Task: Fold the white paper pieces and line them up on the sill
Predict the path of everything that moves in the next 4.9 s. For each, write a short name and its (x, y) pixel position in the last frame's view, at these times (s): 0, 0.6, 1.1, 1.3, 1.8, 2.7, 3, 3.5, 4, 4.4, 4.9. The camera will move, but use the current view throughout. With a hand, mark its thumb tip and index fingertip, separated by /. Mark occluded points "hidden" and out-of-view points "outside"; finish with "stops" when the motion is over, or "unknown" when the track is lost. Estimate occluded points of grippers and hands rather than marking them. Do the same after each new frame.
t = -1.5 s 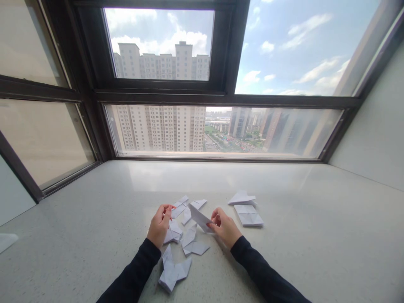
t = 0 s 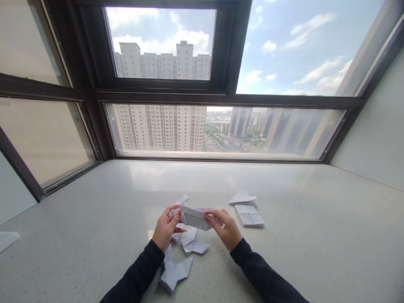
white folded paper boat: (196, 219) (195, 220) (194, 221) (195, 219) (206, 208) (205, 210) (207, 208) (203, 211) (198, 214) (194, 222) (191, 223)
white folded paper boat: (181, 203) (181, 203) (181, 203) (181, 203) (181, 203) (174, 211) (174, 203) (178, 219) (178, 217) (179, 220) hidden
left hand: (183, 212)/(182, 208) (193, 222)/(194, 220) (192, 222)/(193, 219) (188, 221)/(189, 216) (178, 220)/(182, 209) (168, 217)/(169, 202) (168, 212)/(173, 202) (179, 215)/(178, 219) (188, 232)/(192, 213) (193, 233)/(195, 219) (193, 228)/(195, 216)
right hand: (208, 218)/(204, 216) (207, 220)/(203, 218) (206, 220)/(203, 218) (209, 216)/(209, 207) (215, 213)/(213, 214) (215, 214)/(212, 215) (214, 213)/(213, 215) (210, 216)/(208, 217) (205, 219)/(204, 221) (205, 223)/(202, 221) (203, 226)/(198, 223)

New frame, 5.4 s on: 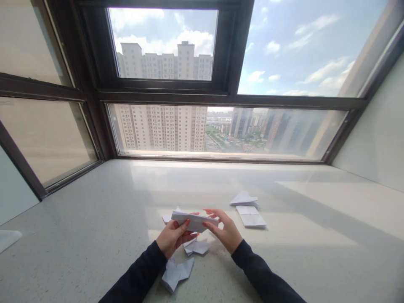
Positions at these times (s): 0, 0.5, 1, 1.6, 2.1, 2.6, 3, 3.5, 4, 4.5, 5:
white folded paper boat: (194, 221) (200, 219) (202, 222) (266, 242) (261, 239) stops
white two-pointed folded paper piece: (167, 218) (167, 218) (167, 218) (167, 218) (167, 218) (167, 218) (167, 218) (176, 218) (197, 218) (192, 218) (178, 212)
white two-pointed folded paper piece: (194, 247) (194, 247) (194, 247) (194, 247) (194, 247) (194, 247) (194, 247) (194, 247) (194, 247) (194, 247) (196, 234)
left hand: (191, 222)/(197, 217) (189, 221)/(190, 219) (192, 224)/(195, 222) (188, 220)/(190, 220) (185, 218)/(187, 219) (183, 216)/(187, 216) (178, 211)/(182, 213) (179, 224)/(179, 213) (191, 226)/(198, 220) (189, 219)/(181, 198) (179, 215)/(182, 208)
right hand: (205, 223)/(205, 213) (213, 218)/(211, 220) (212, 220)/(211, 223) (272, 239)/(276, 243) (273, 235)/(273, 237) (273, 234)/(272, 231) (275, 226)/(278, 221) (199, 232)/(198, 227) (201, 219)/(196, 231) (194, 230)/(194, 228) (200, 244)/(195, 238)

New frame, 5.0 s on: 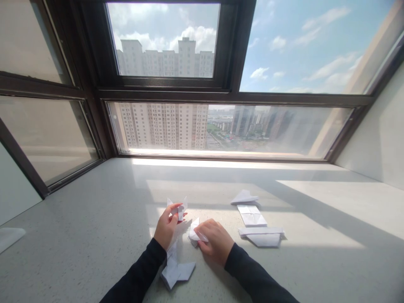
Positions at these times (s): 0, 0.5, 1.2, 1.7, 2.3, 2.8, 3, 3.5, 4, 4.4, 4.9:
white two-pointed folded paper piece: (179, 211) (188, 216) (190, 218) (198, 225) (180, 211) (176, 209) (185, 213) hidden hidden hidden hidden
white two-pointed folded paper piece: (197, 233) (202, 213) (193, 216) (198, 223) (181, 207) (174, 207) (184, 211) hidden hidden hidden hidden
white two-pointed folded paper piece: (176, 271) (176, 271) (176, 271) (176, 271) (176, 271) (187, 243) (198, 221) (196, 228) (196, 230) stops
left hand: (179, 214)/(182, 207) (189, 217)/(191, 209) (194, 224)/(194, 210) (198, 231)/(190, 206) (185, 214)/(180, 198) (178, 211)/(180, 206) (187, 217)/(188, 208) (196, 240)/(196, 211) (198, 234)/(195, 208) (200, 240)/(195, 209) (201, 241)/(195, 211)
right hand: (200, 243)/(195, 237) (213, 220)/(204, 213) (208, 224)/(198, 212) (203, 221)/(204, 215) (200, 230)/(202, 222) (188, 256)/(194, 247) (198, 232)/(202, 228) (203, 230)/(202, 229) (201, 230)/(201, 233) stops

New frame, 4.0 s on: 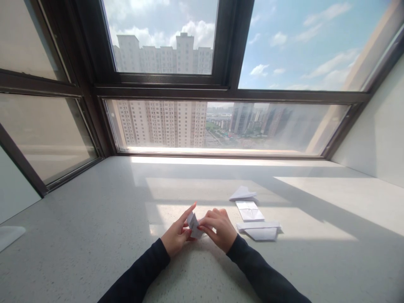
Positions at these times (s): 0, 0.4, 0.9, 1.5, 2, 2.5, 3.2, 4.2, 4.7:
white two-pointed folded paper piece: (195, 226) (197, 225) (196, 226) (196, 220) (193, 225) (195, 225) (194, 224) (273, 259) (275, 261)
left hand: (197, 229)/(194, 205) (199, 235)/(194, 205) (200, 236)/(194, 207) (197, 227)/(182, 198) (194, 219)/(195, 211) (198, 227)/(198, 216) (194, 218)/(195, 220) (187, 212)/(195, 221) (186, 211)/(194, 220)
right hand: (200, 226)/(200, 229) (201, 224)/(202, 226) (200, 225)/(201, 228) (201, 219)/(202, 212) (195, 229)/(196, 231) (195, 231)/(194, 232) (196, 232)/(195, 231) (283, 264)/(281, 245) (283, 252)/(288, 242)

